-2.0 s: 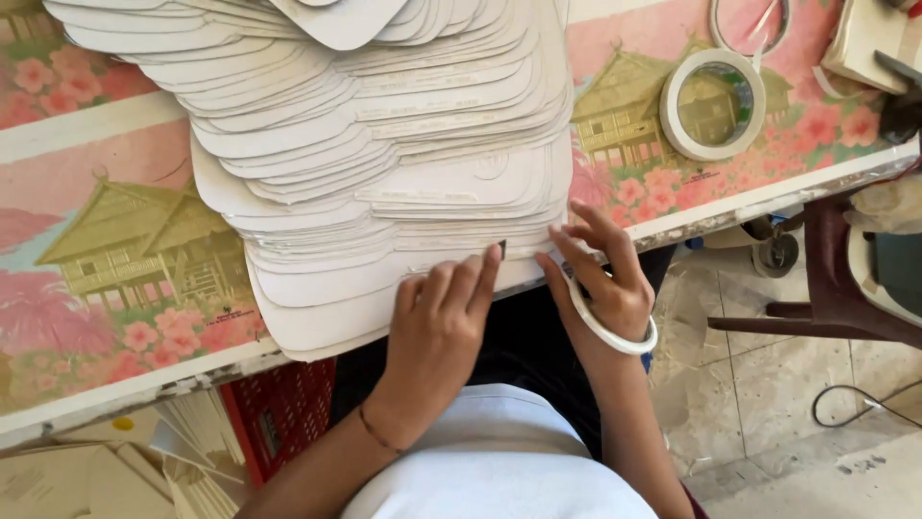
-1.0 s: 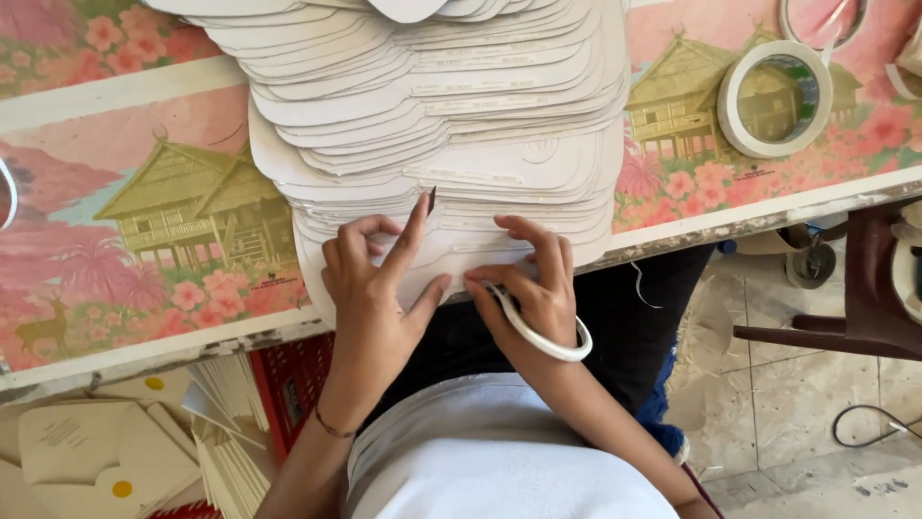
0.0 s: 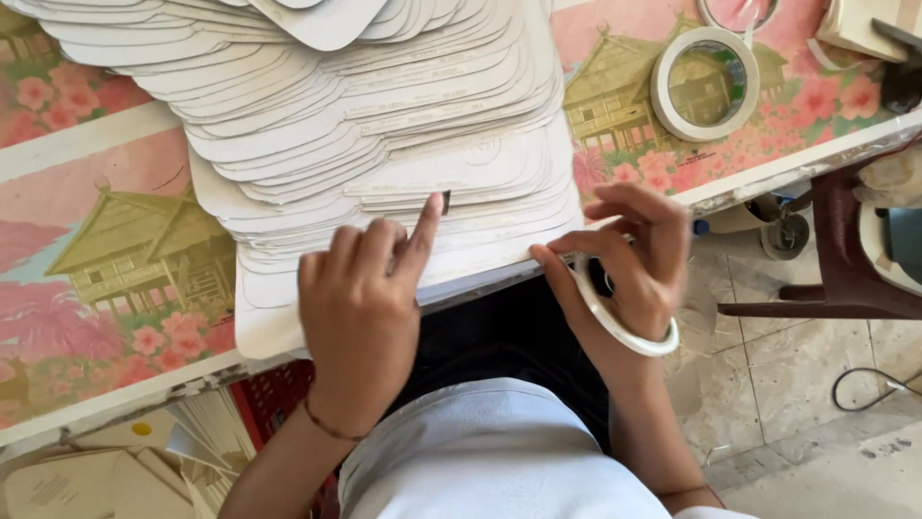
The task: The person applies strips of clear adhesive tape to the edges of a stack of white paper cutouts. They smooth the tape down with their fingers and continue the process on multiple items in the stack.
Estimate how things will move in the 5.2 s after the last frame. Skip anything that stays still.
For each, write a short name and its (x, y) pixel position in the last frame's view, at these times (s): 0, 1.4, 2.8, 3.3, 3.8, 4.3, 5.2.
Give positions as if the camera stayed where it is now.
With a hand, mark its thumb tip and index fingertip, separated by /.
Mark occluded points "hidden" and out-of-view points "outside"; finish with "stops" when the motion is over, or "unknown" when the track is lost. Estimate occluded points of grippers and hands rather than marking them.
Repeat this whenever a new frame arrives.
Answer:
thin white tape roll: (625, 308) (603, 287) hidden hidden hidden hidden (495, 330)
small dark cutter blade: (445, 202) (479, 239) (473, 232) (454, 241) (433, 251) (295, 212) (335, 204)
left hand: (396, 244)/(447, 202) (454, 271)/(479, 238) (476, 293)/(459, 242) (465, 306)/(442, 247) (454, 322)/(408, 261) (357, 283)/(267, 229) (402, 286)/(324, 208)
right hand: (536, 245)/(554, 246) (536, 232)/(541, 232) unknown

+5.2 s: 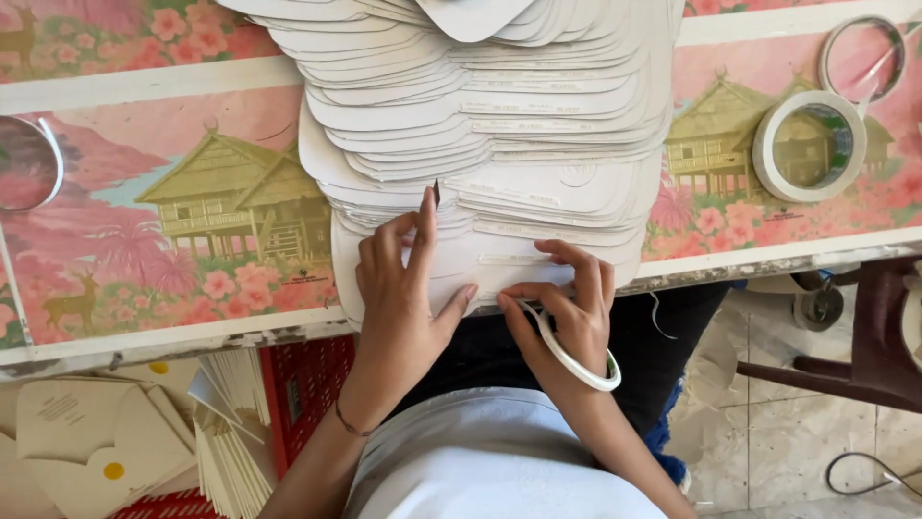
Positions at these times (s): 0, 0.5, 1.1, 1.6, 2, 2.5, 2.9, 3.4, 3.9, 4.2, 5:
thin white tape roll: (571, 347) (677, 339) (702, 352) (679, 334) (659, 353) (583, 350) (597, 356) (659, 342) (724, 357) (678, 324) (582, 353)
small dark cutter blade: (436, 192) (453, 191) (586, 229) (555, 244) (590, 255) (464, 202) (469, 200) (515, 201) (579, 206) (551, 250) (472, 214)
left hand: (478, 285)/(430, 195) (487, 290)/(446, 195) (542, 290)/(572, 221) (508, 260)/(552, 236) (554, 286)/(592, 261) (459, 286)/(463, 200) (482, 291)/(467, 205) (518, 294)/(513, 203) (487, 196)/(568, 190) (509, 267)/(550, 245) (462, 291)/(472, 213)
right hand: (501, 294)/(506, 293) (600, 282)/(610, 285) (621, 275)/(637, 279) (613, 262)/(620, 248) (599, 282)/(604, 284) (508, 302)/(513, 297) (524, 300)/(541, 292) (592, 282)/(610, 288) (651, 266)/(676, 272) (613, 265)/(620, 262) (507, 306)/(513, 303)

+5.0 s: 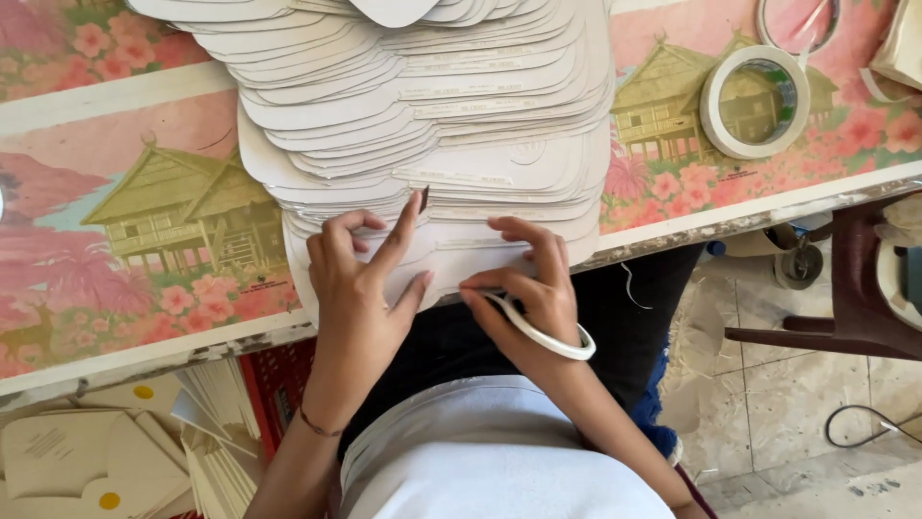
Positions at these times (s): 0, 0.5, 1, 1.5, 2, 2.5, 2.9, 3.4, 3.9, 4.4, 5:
thin white tape roll: (545, 326) (619, 309) (637, 306) (653, 292) (623, 306) (551, 325) (551, 328) (628, 298) (672, 304) (627, 303) (593, 321)
small dark cutter blade: (424, 199) (423, 192) (532, 209) (504, 174) (547, 234) (425, 198) (426, 193) (488, 187) (518, 147) (540, 232) (436, 190)
left hand: (425, 278)/(420, 197) (441, 276)/(418, 194) (524, 279)/(518, 205) (449, 203)/(497, 176) (527, 267)/(553, 237) (426, 271)/(424, 198) (444, 282)/(420, 195) (503, 271)/(481, 185) (454, 179)/(508, 155) (514, 265)/(538, 238) (424, 261)/(434, 190)
right hand: (467, 287)/(472, 283) (527, 267)/(537, 262) (565, 251)/(578, 256) (572, 229)/(588, 229) (556, 253)/(565, 251) (477, 285)/(481, 276) (476, 281)/(474, 273) (564, 253)/(579, 260) (594, 233)/(606, 228) (564, 240)/(565, 237) (522, 276)/(525, 267)

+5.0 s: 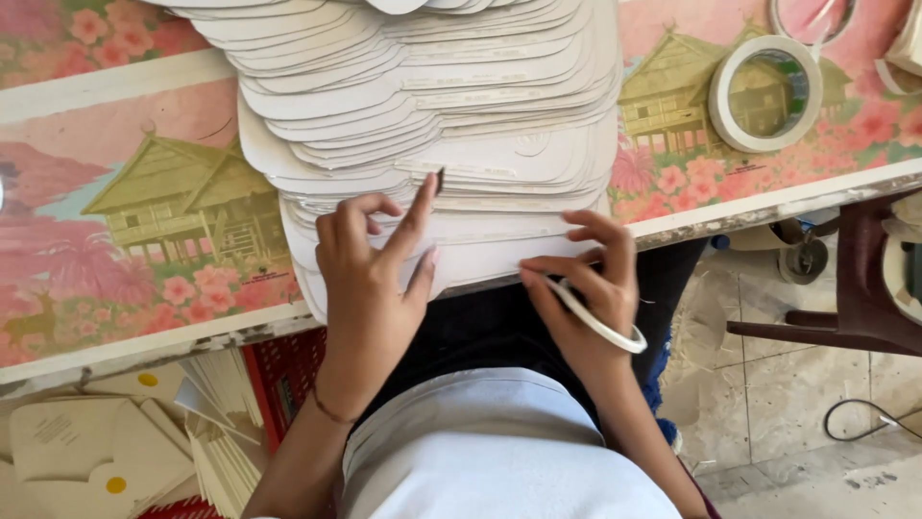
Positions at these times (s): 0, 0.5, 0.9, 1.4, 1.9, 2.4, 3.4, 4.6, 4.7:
thin white tape roll: (596, 314) (556, 322) (653, 286) (680, 292) (645, 278) (619, 330) (643, 296) (677, 284) (679, 288)
small dark cutter blade: (439, 180) (430, 180) (423, 169) (539, 192) (515, 222) (541, 230) (434, 196) (527, 197) (514, 190)
left hand: (427, 252)/(438, 181) (457, 267)/(423, 183) (460, 272)/(424, 171) (468, 242)/(532, 188) (483, 257)/(514, 228) (491, 257)/(534, 224) (459, 270)/(432, 196) (506, 263)/(522, 192) (474, 250)/(515, 187)
right hand: (526, 268)/(529, 259) (487, 274)/(483, 260) (574, 245)/(589, 248) (590, 233)/(610, 233) (568, 228)/(580, 230) (551, 272)/(562, 268) (569, 249)/(580, 253) (582, 216)/(597, 224) (581, 216)/(597, 224)

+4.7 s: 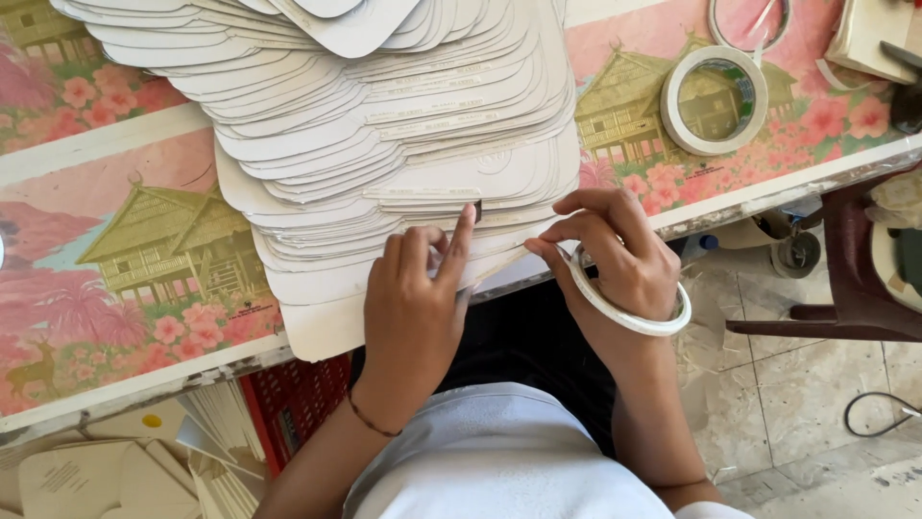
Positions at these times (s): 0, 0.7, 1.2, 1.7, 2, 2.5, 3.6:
thin white tape roll: (630, 293) (611, 284) (608, 314) (597, 334) (563, 338) (565, 322) (624, 288)
small dark cutter blade: (477, 211) (495, 245) (530, 236) (521, 248) (462, 231) (389, 201) (401, 205)
left hand: (447, 270)/(475, 209) (464, 270)/(497, 243) (498, 266)/(528, 233) (498, 282)/(518, 244) (481, 294)/(447, 230) (432, 277)/(378, 210) (444, 294)/(395, 207)
right hand: (534, 231)/(549, 238) (546, 233)/(546, 229) (545, 246)/(541, 242) (539, 270)/(541, 255) (498, 280)/(498, 274) (494, 272)/(503, 271) (545, 257)/(559, 258)

